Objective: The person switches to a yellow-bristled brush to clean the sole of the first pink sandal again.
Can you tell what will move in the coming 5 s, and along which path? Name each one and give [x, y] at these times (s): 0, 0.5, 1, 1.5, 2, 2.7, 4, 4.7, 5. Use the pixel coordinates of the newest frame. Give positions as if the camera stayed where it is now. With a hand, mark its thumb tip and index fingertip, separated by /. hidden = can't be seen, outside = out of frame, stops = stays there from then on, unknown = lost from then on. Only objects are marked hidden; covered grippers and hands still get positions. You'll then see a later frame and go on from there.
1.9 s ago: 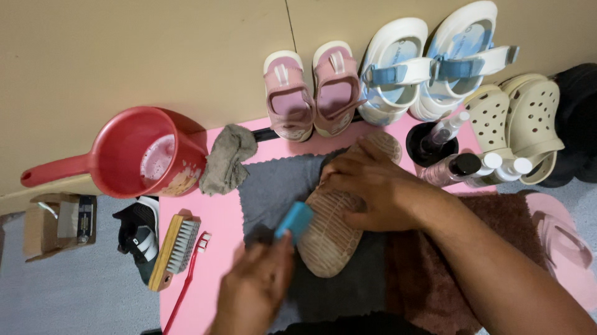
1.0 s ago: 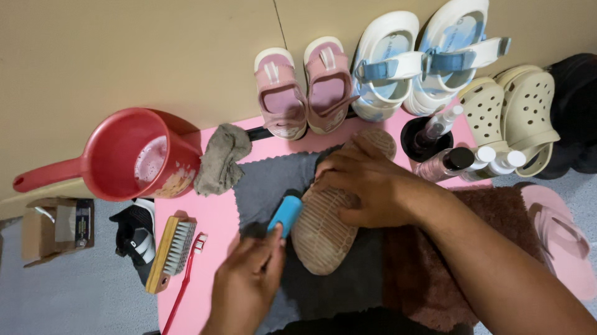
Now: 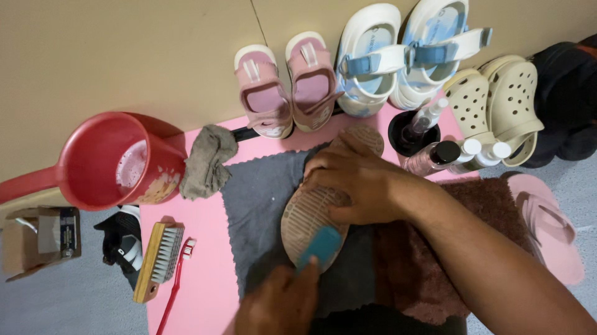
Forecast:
blue scrub brush: [320, 248] [299, 231] [318, 245] [330, 259] [315, 243] [327, 263] [330, 248] [301, 238] [301, 234]
left hand: [310, 277]/[316, 263] [295, 268]/[295, 243] [307, 288]/[312, 259] [322, 286]/[327, 270] [304, 278]/[313, 256] [318, 298]/[322, 277] [326, 283]/[326, 261] [281, 271]/[297, 251] [282, 275]/[298, 250]

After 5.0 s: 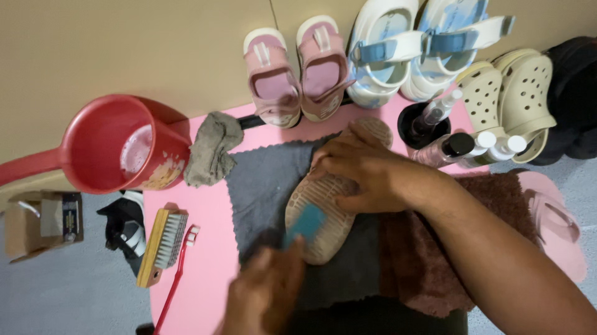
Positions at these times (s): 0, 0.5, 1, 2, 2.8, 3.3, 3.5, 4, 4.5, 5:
blue scrub brush: [306, 224] [311, 227] [280, 208] [280, 209] [292, 213] [301, 218] [289, 211] [278, 204] [284, 209] [307, 223]
left hand: [286, 264]/[302, 241] [307, 266]/[310, 240] [279, 239]/[279, 219] [277, 240]/[278, 220] [286, 250]/[288, 228] [296, 255]/[297, 232] [285, 246]/[286, 226] [277, 235]/[276, 213] [278, 242]/[281, 221] [300, 265]/[305, 236]

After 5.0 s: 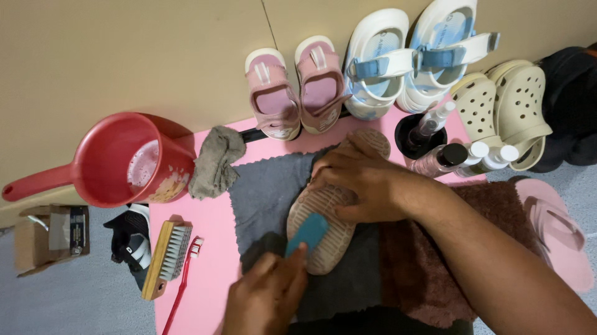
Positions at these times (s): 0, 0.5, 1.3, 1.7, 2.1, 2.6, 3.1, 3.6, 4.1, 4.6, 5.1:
blue scrub brush: [308, 234] [299, 227] [285, 219] [294, 224] [287, 220] [283, 217] [290, 220] [298, 225] [308, 232] [299, 227] [330, 252]
left hand: [301, 275]/[306, 246] [295, 260]/[296, 244] [278, 256]/[286, 235] [289, 258]/[290, 238] [285, 251]/[285, 232] [281, 247]/[281, 228] [285, 253]/[288, 237] [292, 262]/[296, 243] [296, 272]/[310, 248] [296, 261]/[295, 240] [320, 295]/[325, 262]

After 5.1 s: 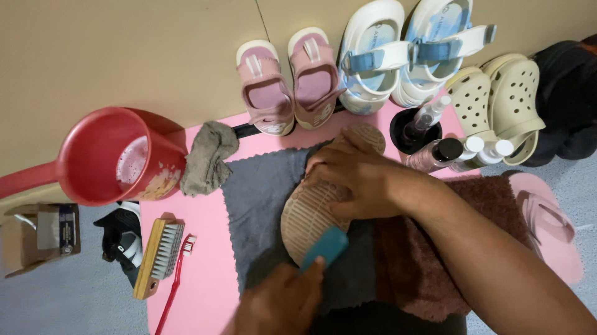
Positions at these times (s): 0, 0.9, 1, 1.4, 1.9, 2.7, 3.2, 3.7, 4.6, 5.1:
blue scrub brush: [325, 248] [319, 260] [316, 266] [317, 274] [317, 270] [318, 253] [286, 222] [319, 241] [295, 224] [292, 221]
left hand: [315, 291]/[320, 259] [308, 295]/[315, 270] [308, 298]/[314, 277] [301, 301]/[313, 289] [310, 296]/[317, 284] [311, 296]/[313, 266] [269, 261]/[283, 237] [302, 284]/[316, 258] [291, 260]/[292, 239] [276, 257]/[289, 237]

